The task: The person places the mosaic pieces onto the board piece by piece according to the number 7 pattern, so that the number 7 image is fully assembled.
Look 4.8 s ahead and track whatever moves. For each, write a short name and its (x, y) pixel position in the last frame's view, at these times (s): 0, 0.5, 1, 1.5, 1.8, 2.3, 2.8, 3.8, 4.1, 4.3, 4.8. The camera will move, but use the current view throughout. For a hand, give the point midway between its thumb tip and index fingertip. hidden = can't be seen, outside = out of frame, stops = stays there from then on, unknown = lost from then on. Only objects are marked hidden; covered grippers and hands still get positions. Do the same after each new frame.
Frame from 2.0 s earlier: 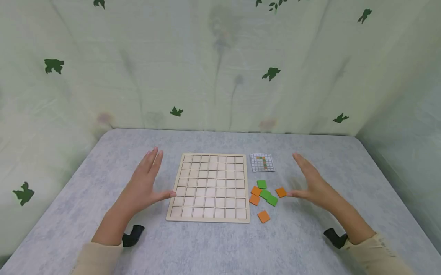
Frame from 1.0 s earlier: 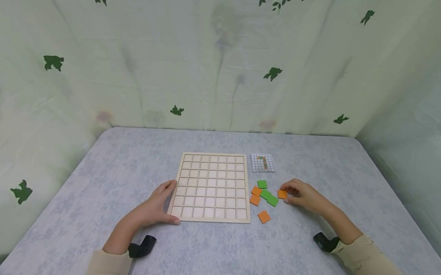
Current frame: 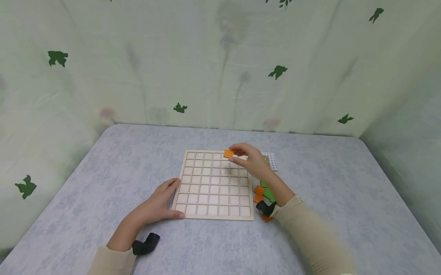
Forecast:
orange square tile: (228, 154) (210, 158) (207, 163) stops
green square tile: (263, 184) (263, 184) (263, 184) (263, 184) (263, 184) (263, 184) (265, 184) (251, 160) (228, 152) (219, 152) (217, 163)
right hand: (223, 155) (204, 158) (201, 163) (206, 154) (221, 150) (252, 166) (260, 180) (244, 161) (222, 153) (213, 153) (209, 162)

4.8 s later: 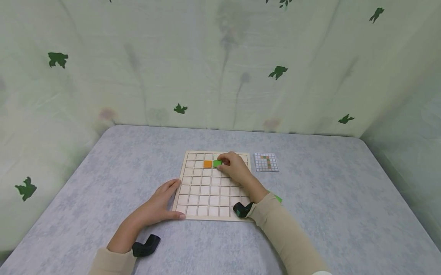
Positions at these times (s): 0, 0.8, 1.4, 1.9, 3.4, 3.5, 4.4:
orange square tile: (260, 191) (260, 191) (260, 191) (260, 191) (238, 160) (232, 156) (226, 164)
right hand: (210, 163) (217, 150) (247, 165) (252, 189) (232, 160) (226, 158) (219, 164)

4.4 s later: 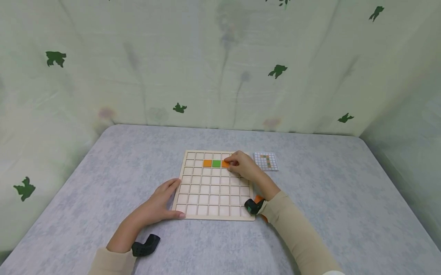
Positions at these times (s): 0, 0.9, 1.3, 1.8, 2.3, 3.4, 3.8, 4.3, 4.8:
green square tile: (269, 193) (269, 193) (269, 193) (269, 193) (267, 189) (226, 160) (226, 171) stops
right hand: (219, 163) (241, 158) (255, 177) (258, 190) (259, 190) (219, 161) (218, 171) (219, 167) (238, 165)

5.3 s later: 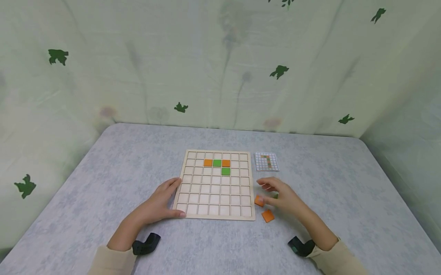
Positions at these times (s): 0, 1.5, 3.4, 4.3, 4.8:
orange square tile: (259, 201) (232, 178) (225, 180) stops
green square tile: (276, 196) (276, 196) (276, 196) (274, 198) (247, 185)
right hand: (251, 191) (225, 177) (267, 191) (267, 199) (241, 187)

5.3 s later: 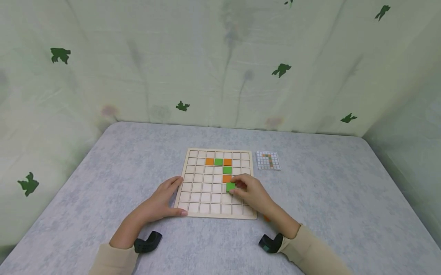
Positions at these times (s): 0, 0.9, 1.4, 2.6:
orange square tile: (267, 218) (267, 218) (267, 218) (261, 202)
right hand: (224, 187) (231, 185) (253, 203) (252, 202)

